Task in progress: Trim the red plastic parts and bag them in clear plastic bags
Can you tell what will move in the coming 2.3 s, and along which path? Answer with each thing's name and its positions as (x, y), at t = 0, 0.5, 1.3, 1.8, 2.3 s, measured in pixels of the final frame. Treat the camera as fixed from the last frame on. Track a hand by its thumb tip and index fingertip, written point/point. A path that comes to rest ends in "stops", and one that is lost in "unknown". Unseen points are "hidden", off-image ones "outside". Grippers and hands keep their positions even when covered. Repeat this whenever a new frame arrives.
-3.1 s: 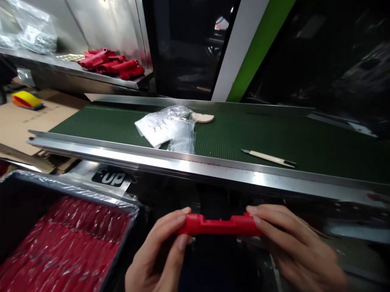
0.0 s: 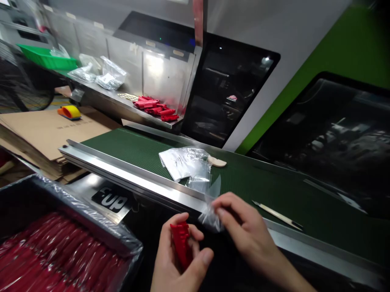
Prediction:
red plastic part: (182, 244) (187, 281) (252, 266) outside (228, 285)
small clear plastic bag: (212, 207) (213, 291) (212, 287) (222, 280) (210, 279)
left hand: (211, 241)/(187, 219) (209, 281)/(196, 259) (200, 272)/(198, 260) (212, 269)/(209, 278) outside
right hand: (220, 206)/(213, 207) (212, 284)/outside outside/(273, 290) outside outside

